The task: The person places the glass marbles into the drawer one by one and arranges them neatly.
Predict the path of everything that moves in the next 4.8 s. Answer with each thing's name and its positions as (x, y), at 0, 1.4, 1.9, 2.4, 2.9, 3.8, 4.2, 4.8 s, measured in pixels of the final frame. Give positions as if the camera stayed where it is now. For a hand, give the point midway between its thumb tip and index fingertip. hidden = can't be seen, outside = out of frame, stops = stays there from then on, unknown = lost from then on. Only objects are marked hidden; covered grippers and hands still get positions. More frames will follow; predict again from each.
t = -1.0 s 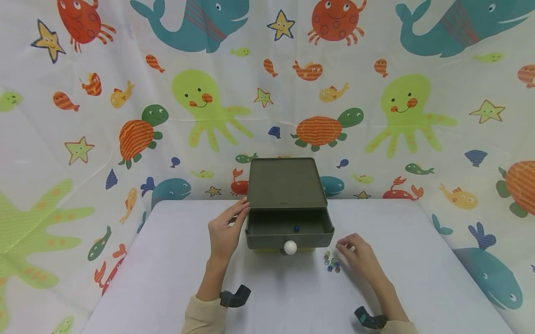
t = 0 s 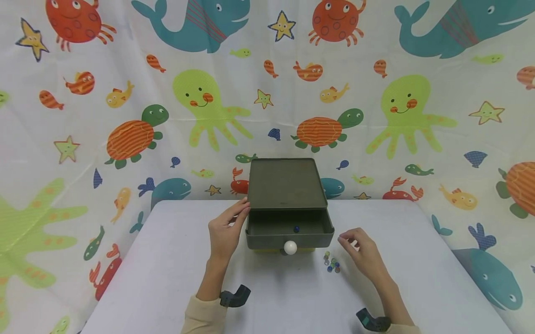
green glass marble: (339, 239) (342, 234) (343, 230) (342, 225) (333, 220) (313, 219) (307, 219) (299, 219)
right hand: (336, 240) (339, 235) (340, 232) (339, 228) (329, 223) (310, 224) (304, 224) (295, 221)

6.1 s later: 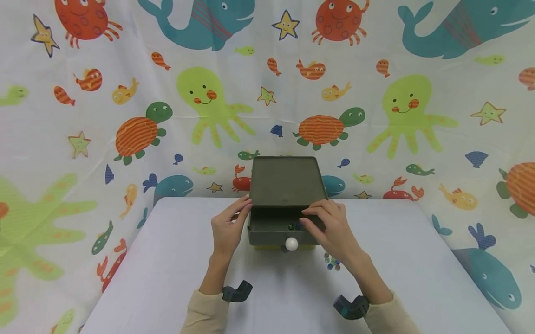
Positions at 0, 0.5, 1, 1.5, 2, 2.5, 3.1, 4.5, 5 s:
right hand: (298, 220) (308, 219) (314, 220) (322, 222) (329, 226) (338, 230) (339, 239) (338, 261) (336, 267)

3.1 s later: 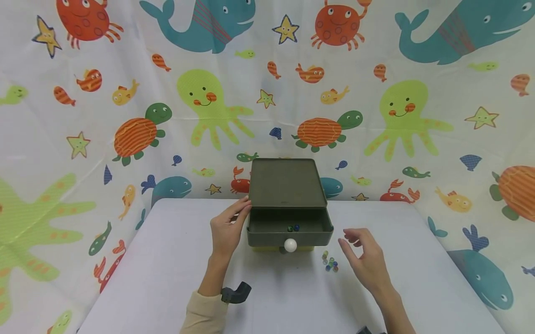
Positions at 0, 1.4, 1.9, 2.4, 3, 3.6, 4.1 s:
right hand: (339, 238) (338, 260) (336, 266) (334, 270) stops

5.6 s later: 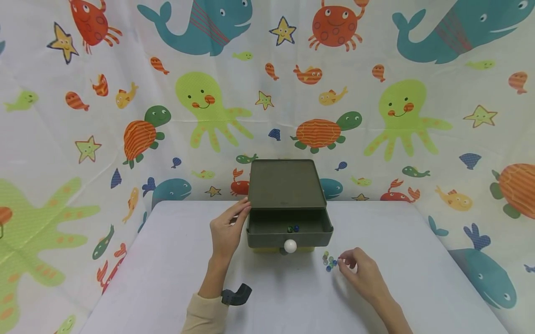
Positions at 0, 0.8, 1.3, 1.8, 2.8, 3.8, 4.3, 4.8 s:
red glass marble: (339, 261) (342, 255) (344, 252) (346, 251) (339, 242) (323, 231) (314, 225) (303, 222)
right hand: (338, 262) (340, 258) (341, 255) (342, 253) (335, 246) (319, 236) (310, 230) (301, 227)

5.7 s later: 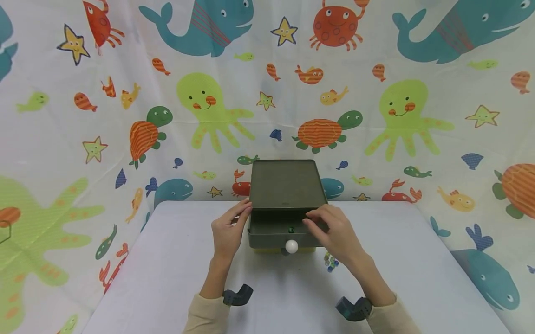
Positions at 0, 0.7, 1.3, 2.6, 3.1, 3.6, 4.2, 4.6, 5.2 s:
right hand: (302, 223) (312, 222) (318, 223) (330, 225) (336, 225) (341, 230) (339, 240) (338, 245) (337, 252)

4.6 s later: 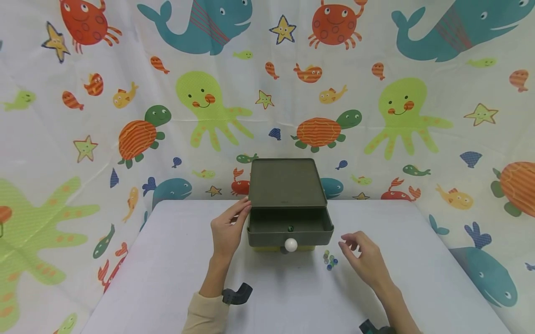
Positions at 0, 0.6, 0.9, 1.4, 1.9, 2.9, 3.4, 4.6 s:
right hand: (338, 244) (337, 251) (336, 253) (335, 257) (334, 260) (334, 263) (334, 263) (337, 258)

